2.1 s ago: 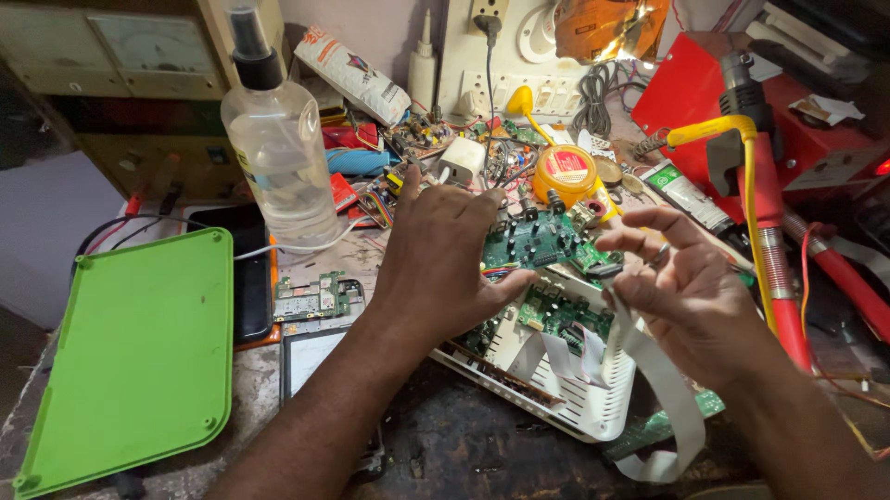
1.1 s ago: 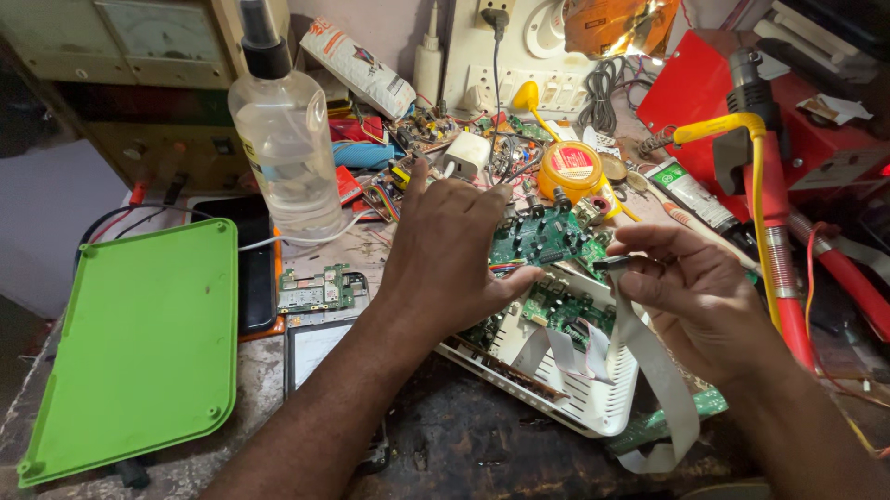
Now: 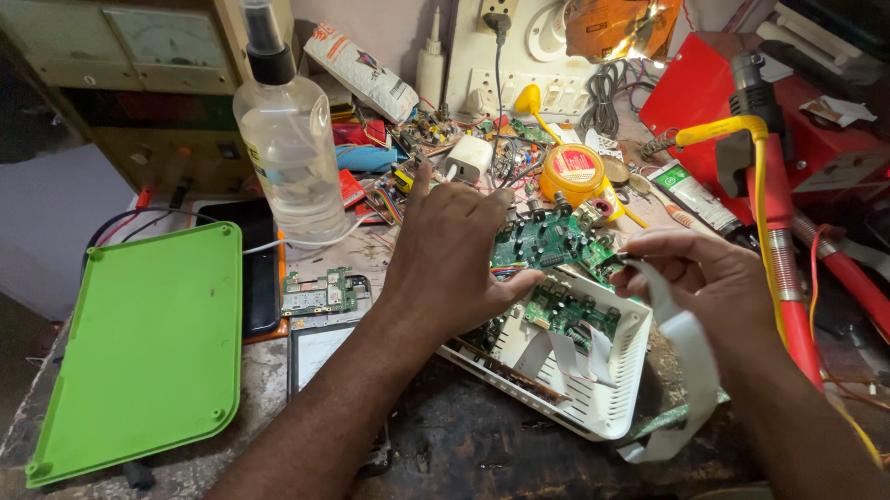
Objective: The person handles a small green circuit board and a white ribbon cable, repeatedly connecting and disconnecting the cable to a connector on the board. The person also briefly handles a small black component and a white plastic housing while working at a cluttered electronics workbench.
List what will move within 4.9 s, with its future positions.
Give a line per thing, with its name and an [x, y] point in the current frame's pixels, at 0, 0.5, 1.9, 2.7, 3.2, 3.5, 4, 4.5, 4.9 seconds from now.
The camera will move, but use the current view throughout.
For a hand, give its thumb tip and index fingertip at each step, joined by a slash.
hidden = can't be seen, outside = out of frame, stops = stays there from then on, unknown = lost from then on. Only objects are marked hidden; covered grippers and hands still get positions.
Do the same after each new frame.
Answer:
small green circuit board: [537, 240] [536, 240] [536, 241] [539, 241] [540, 243] [540, 246] [548, 250] [556, 248] [557, 248]
grey-white ribbon cable: [695, 347] [721, 324] [848, 279] [832, 309] [820, 270] [795, 266] [785, 239] [787, 229] [778, 254]
narrow green and brown display board: [670, 418] [658, 420] [715, 391] [756, 436] [757, 410] [742, 394] [743, 379] [772, 376] [776, 393]
left hand: [534, 284]/[506, 193] [534, 286]/[506, 192] [534, 285]/[505, 195] [528, 284]/[531, 194] [524, 285]/[532, 197] [524, 285]/[532, 197] [533, 284]/[541, 197] stops
right hand: [640, 273]/[630, 246] [617, 262]/[615, 248] [685, 259]/[672, 226] [649, 276]/[649, 257] [633, 278]/[647, 244] [619, 277]/[614, 246] [628, 267]/[614, 253] [655, 261]/[641, 242] [673, 261]/[659, 231]

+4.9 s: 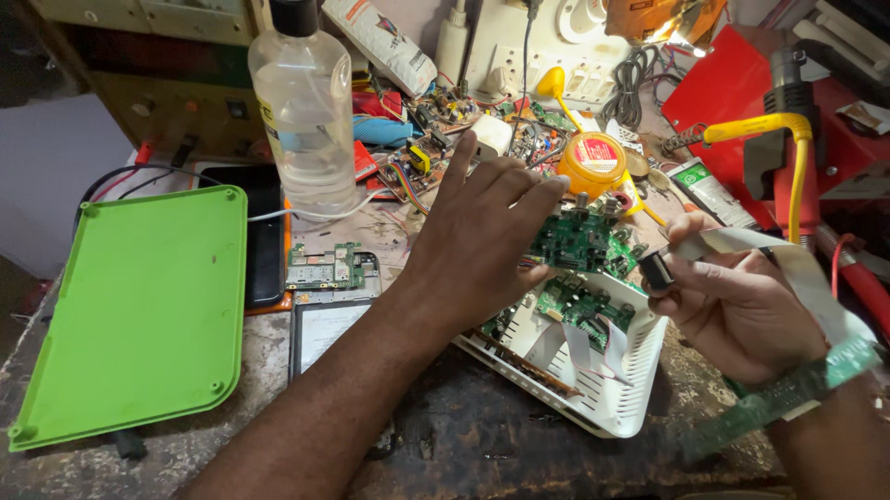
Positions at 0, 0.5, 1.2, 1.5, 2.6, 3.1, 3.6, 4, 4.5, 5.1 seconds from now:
grey-white ribbon cable: [795, 261] [819, 272] [785, 307] [797, 299] [858, 260] [847, 309] [741, 251] [741, 240] [751, 232] [754, 226]
narrow green and brown display board: [779, 400] [776, 404] [779, 411] [779, 441] [786, 398] [767, 402] [707, 373] [704, 364] [710, 357] [718, 353]
right hand: [686, 261]/[674, 228] [670, 296]/[659, 287] [625, 361]/[605, 321] [630, 359]/[611, 322] [730, 258]/[717, 227] [681, 295]/[676, 269] [597, 266]/[587, 249] [605, 261]/[596, 245] [608, 259]/[604, 245] [612, 255]/[607, 240]

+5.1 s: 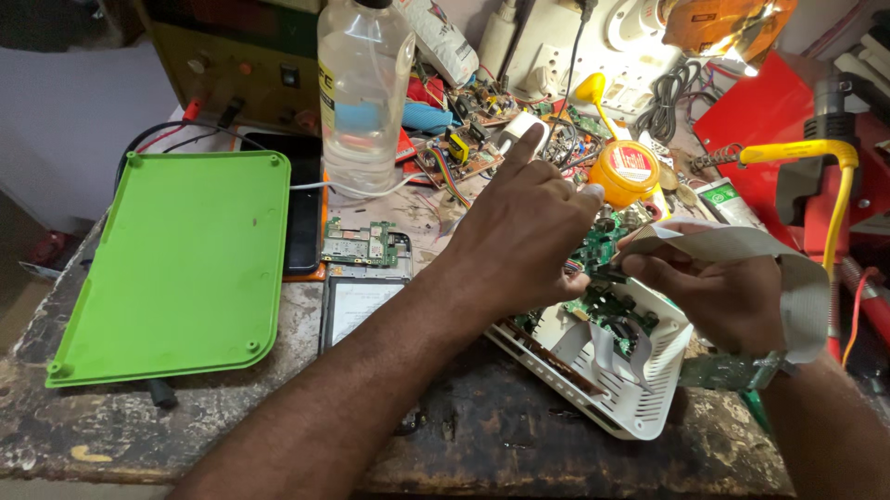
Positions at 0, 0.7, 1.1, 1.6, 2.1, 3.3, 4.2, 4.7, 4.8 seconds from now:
small green circuit board: [597, 244] [596, 247] [586, 257] [575, 261] [571, 263] [567, 251] stops
grey-white ribbon cable: [779, 250] [779, 252] [757, 232] [733, 219] [719, 208] [716, 227] [699, 213] [670, 188] [665, 176]
narrow green and brown display board: [729, 371] [731, 371] [715, 357] [703, 335] [695, 331] [687, 348] [685, 343] [679, 317] [676, 313]
left hand: [577, 279]/[574, 217] [581, 286]/[569, 220] [580, 292]/[561, 228] [570, 294]/[561, 213] [563, 292]/[556, 215] [568, 292]/[585, 198] [571, 291]/[590, 198] [564, 289]/[574, 200] [564, 288]/[574, 198]
right hand: [632, 264]/[628, 249] [630, 271]/[624, 255] [623, 267]/[617, 247] [613, 258]/[596, 248] [604, 255]/[590, 245] [613, 270]/[597, 220] [602, 274]/[593, 258] [661, 266]/[649, 239] [700, 290]/[677, 255]

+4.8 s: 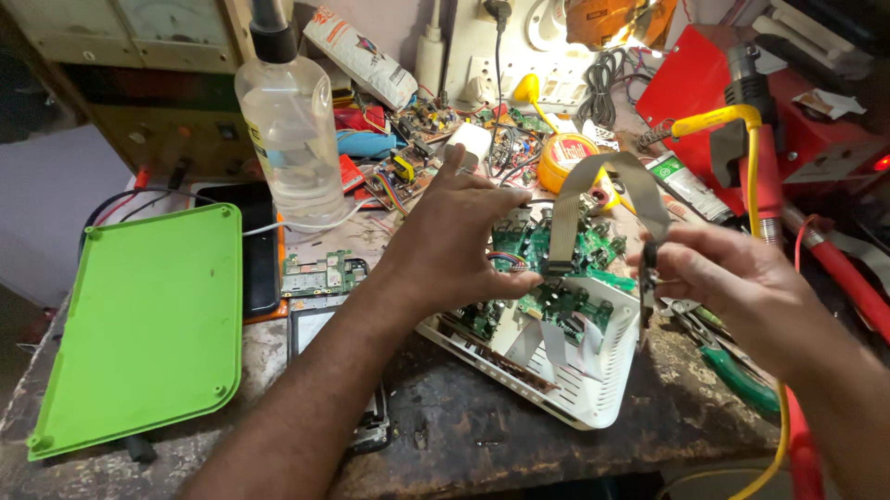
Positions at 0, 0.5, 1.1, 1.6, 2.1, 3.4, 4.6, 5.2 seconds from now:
small green circuit board: [530, 244] [528, 248] [512, 257] [506, 254] [506, 255] hidden [536, 246] [541, 249]
grey-white ribbon cable: [612, 161] [575, 155] [541, 177] [533, 180] [532, 183] [532, 181] [558, 177] [572, 173]
narrow green and brown display board: [647, 289] [654, 240] [630, 225] [633, 228] [628, 232] [627, 231] [638, 204] [638, 204]
left hand: [531, 284]/[525, 197] [522, 287]/[529, 201] [509, 293]/[505, 204] [505, 290]/[500, 200] [505, 290]/[498, 202] unknown
right hand: [662, 263]/[639, 233] [644, 278]/[652, 223] [626, 254]/[635, 215] [627, 258]/[633, 223] [617, 266]/[622, 229] [620, 263]/[623, 227] [593, 235]/[561, 227] [593, 238]/[556, 237]

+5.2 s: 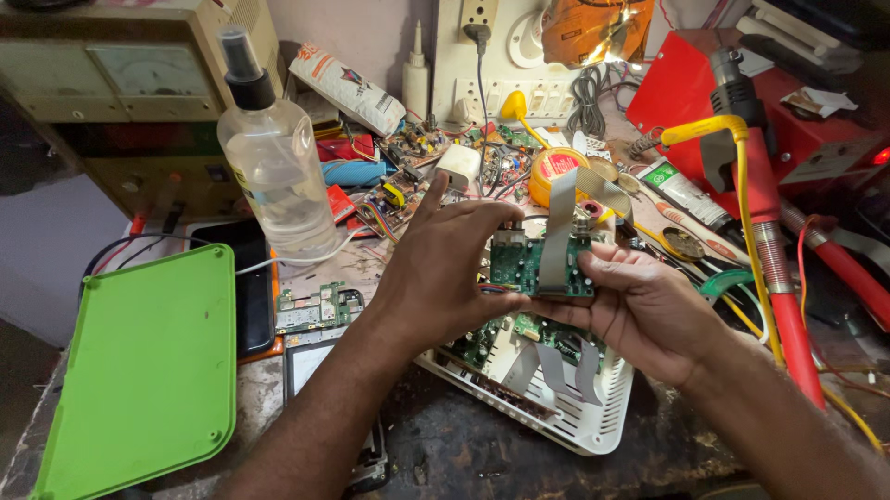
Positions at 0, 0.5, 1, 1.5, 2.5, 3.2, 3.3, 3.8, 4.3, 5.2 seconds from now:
grey-white ribbon cable: [563, 187] [569, 187] [578, 188] [580, 188] [569, 196] [585, 200] [586, 200] [587, 199] [597, 198] [597, 198]
left hand: [521, 306]/[517, 215] [521, 308]/[523, 220] [523, 311]/[531, 228] [527, 312]/[534, 227] [525, 312]/[544, 234] [528, 313]/[543, 233] unknown
right hand: [589, 251]/[552, 252] [584, 257]/[555, 255] [569, 263]/[551, 254] [565, 262]/[551, 253] [556, 276]/[550, 257] [553, 280]/[557, 235] [553, 280]/[556, 236] [554, 279]/[557, 235] [552, 279]/[557, 247] [549, 277]/[552, 255]

